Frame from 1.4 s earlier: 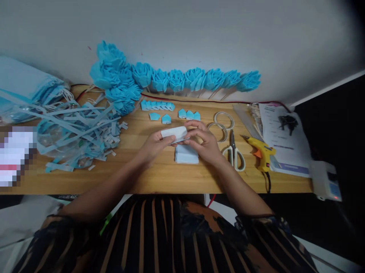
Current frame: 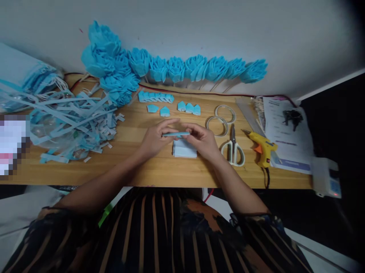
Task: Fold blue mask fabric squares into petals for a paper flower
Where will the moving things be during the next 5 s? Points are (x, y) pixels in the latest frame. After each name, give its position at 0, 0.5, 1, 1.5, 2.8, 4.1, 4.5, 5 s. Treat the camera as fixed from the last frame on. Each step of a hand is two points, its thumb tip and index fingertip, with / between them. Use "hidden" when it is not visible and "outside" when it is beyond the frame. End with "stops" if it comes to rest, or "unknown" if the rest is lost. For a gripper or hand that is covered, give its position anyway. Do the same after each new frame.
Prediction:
blue and white fabric square: (176, 134) (180, 129) (181, 128) (181, 127) (178, 128) (182, 128) (183, 128) (185, 137)
left hand: (179, 137)/(179, 120) (177, 131)/(174, 137) (177, 131)/(172, 135) (180, 129)/(173, 138) (181, 132)/(173, 140) (178, 133)/(173, 137) (178, 132)/(175, 138) (182, 141)/(178, 144)
right hand: (181, 136)/(179, 125) (184, 131)/(188, 134) (182, 133)/(184, 133) (179, 137)/(177, 126) (182, 138)/(176, 139) (177, 139)/(178, 122) (177, 139)/(178, 122) (180, 135)/(183, 132)

